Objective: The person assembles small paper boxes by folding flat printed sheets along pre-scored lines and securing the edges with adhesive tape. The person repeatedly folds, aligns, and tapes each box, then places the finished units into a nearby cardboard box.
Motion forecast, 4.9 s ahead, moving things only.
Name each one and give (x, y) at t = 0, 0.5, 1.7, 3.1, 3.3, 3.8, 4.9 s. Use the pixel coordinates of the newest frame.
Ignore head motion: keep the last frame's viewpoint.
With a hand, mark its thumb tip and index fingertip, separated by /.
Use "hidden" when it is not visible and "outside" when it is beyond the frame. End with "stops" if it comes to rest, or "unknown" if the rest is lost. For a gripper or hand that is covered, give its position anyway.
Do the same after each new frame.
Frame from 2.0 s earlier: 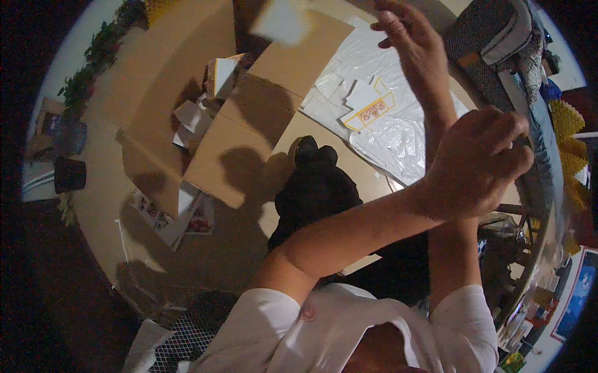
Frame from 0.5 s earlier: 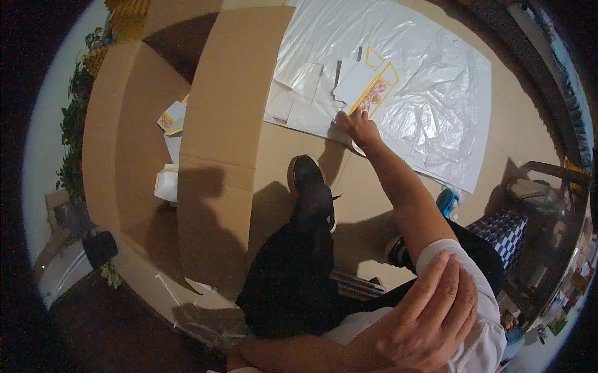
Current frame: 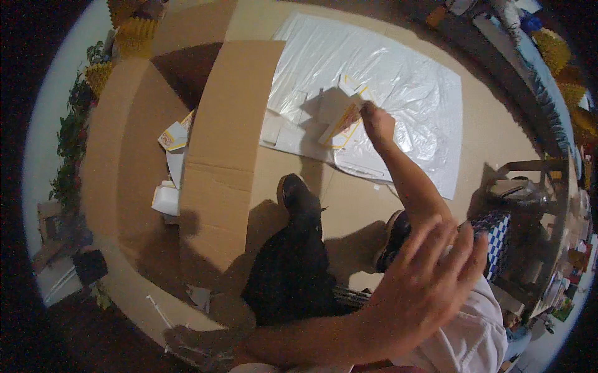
white paper box blank with yellow and red print: (340, 117) (415, 84) (457, 200) (460, 176) (434, 118) (466, 131) (462, 192)
left hand: (463, 281)/(478, 234) (458, 168)/(473, 111) (498, 169)/(493, 160) (486, 163)/(469, 161) (414, 110)/(402, 96) (470, 156)/(448, 129) (497, 189)/(487, 154)
right hand: (368, 107)/(370, 110) (512, 126)/(489, 106) (527, 164)/(507, 164) (530, 173)/(536, 147) (500, 181)/(482, 151) (489, 206)/(492, 182) (525, 167)/(513, 158)

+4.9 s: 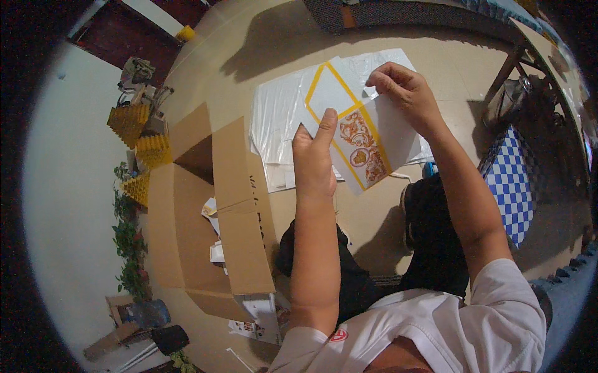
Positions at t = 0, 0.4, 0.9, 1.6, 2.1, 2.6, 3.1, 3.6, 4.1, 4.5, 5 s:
white paper box blank with yellow and red print: (360, 132) (358, 135) (359, 144) (368, 150) (315, 133) (310, 142) (360, 120) (287, 114) (293, 101) (296, 91) (289, 79)
left hand: (334, 112)/(327, 100) (339, 108)/(333, 100) (340, 111)/(333, 100) (349, 108)/(342, 94) (275, 111)/(272, 105) (272, 114)/(263, 108) (353, 115)/(338, 108) (278, 114)/(276, 110) (338, 124)/(316, 103) (349, 126)/(325, 102) (344, 122)/(324, 102)
right hand: (374, 76)/(370, 80) (365, 84)/(364, 90) (364, 80)/(350, 87) (364, 74)/(341, 75) (344, 112)/(344, 122) (345, 122)/(340, 117) (369, 70)/(366, 73) (361, 105)/(357, 117) (357, 98)/(356, 106) (371, 94)/(359, 101) (363, 102)/(353, 107)

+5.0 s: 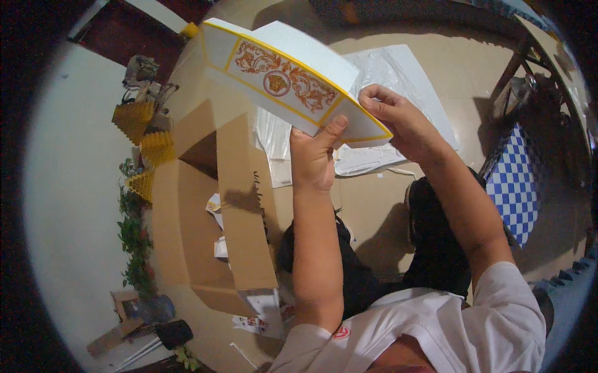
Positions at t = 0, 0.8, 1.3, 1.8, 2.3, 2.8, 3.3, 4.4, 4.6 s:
white paper box blank with yellow and red print: (290, 76) (352, 113) (337, 107) (347, 145) (364, 161) (365, 177) (340, 175) (312, 118) (309, 113)
left hand: (345, 119)/(325, 99) (327, 132)/(329, 121) (287, 111)/(251, 110) (349, 117)/(336, 108) (331, 109)/(309, 82) (339, 103)/(318, 83) (301, 102)/(280, 92) (294, 107)/(284, 101) (287, 107)/(290, 102)
right hand: (365, 99)/(355, 104) (362, 109)/(350, 84) (370, 97)/(371, 101) (361, 89)/(356, 99) (357, 94)/(351, 106) (343, 102)/(330, 107) (327, 136)/(324, 140) (326, 157)/(325, 154) (327, 159)/(325, 151)

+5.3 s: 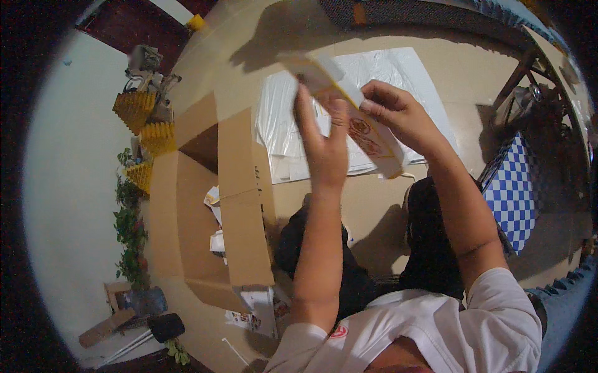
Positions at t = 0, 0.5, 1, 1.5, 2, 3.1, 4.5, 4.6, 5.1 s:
white paper box blank with yellow and red print: (355, 117) (345, 133) (356, 137) (379, 143) (343, 89) (311, 107) (310, 103) (317, 99) (351, 112)
left hand: (345, 106)/(302, 84) (320, 119)/(313, 120) (339, 126)/(336, 128) (365, 147)/(362, 143) (344, 114)/(348, 117) (362, 113)/(361, 103) (374, 110)/(371, 102) (374, 108)/(373, 104) (372, 122)/(367, 125)
right hand: (365, 108)/(363, 102) (370, 128)/(364, 122) (368, 131)/(365, 125) (378, 135)/(376, 131) (366, 109)/(371, 84) (376, 104)/(368, 96) (381, 96)/(375, 88) (382, 95)/(377, 87) (463, 144)/(461, 139)

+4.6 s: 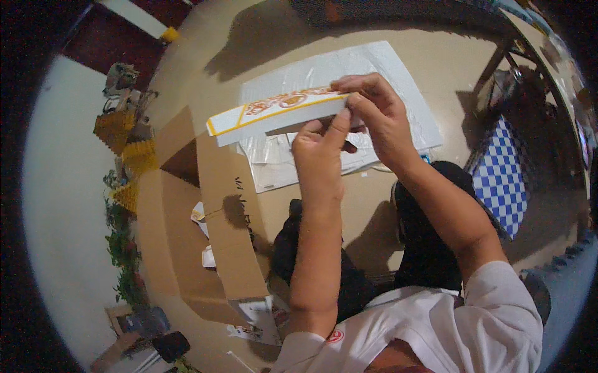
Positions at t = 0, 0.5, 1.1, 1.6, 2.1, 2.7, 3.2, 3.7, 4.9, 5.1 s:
white paper box blank with yellow and red print: (284, 109) (322, 117) (351, 124) (359, 125) (359, 125) (339, 122) (316, 115) (306, 125) (374, 117) (377, 125)
left hand: (345, 111)/(344, 106) (346, 125)/(341, 128) (372, 140)/(365, 140) (379, 140)/(373, 140) (379, 139)/(372, 139) (378, 138)/(375, 138) (380, 142)/(372, 138) (373, 150)/(368, 134) (373, 197)/(378, 188) (374, 183)/(380, 175)
right hand: (352, 96)/(346, 88) (445, 133)/(442, 128) (426, 178)/(427, 177) (427, 180)/(425, 183) (425, 183)/(423, 186) (414, 162)/(413, 156) (391, 136)/(392, 99) (382, 140)/(382, 108) (377, 71)/(365, 57) (368, 67)/(360, 62)

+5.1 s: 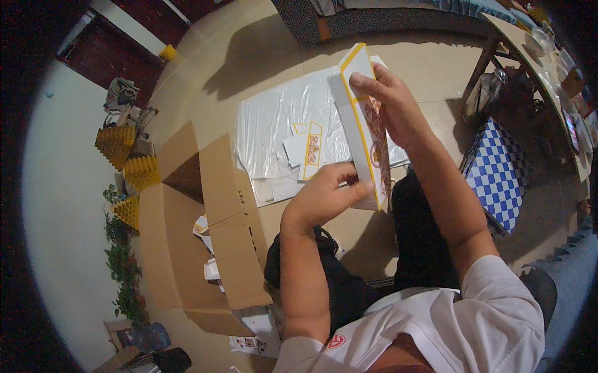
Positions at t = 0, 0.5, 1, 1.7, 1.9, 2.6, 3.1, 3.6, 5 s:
white paper box blank with yellow and red print: (366, 129) (348, 134) (340, 135) (336, 160) (338, 164) (355, 174) (365, 158) (361, 162) (350, 155)
left hand: (367, 181)/(372, 175) (335, 142)/(334, 139) (324, 137)/(323, 135) (314, 138)/(318, 142) (312, 137)/(317, 142) (346, 144)/(348, 149) (358, 144)/(350, 139) (362, 143)/(358, 145) (349, 135)/(350, 143)
right hand: (355, 78)/(349, 74) (365, 91)/(368, 74) (356, 108)/(356, 109) (360, 103)/(357, 106) (361, 101)/(355, 109) (350, 120)/(346, 125) (360, 124)/(361, 127) (355, 120)/(345, 122) (354, 126)/(343, 122)

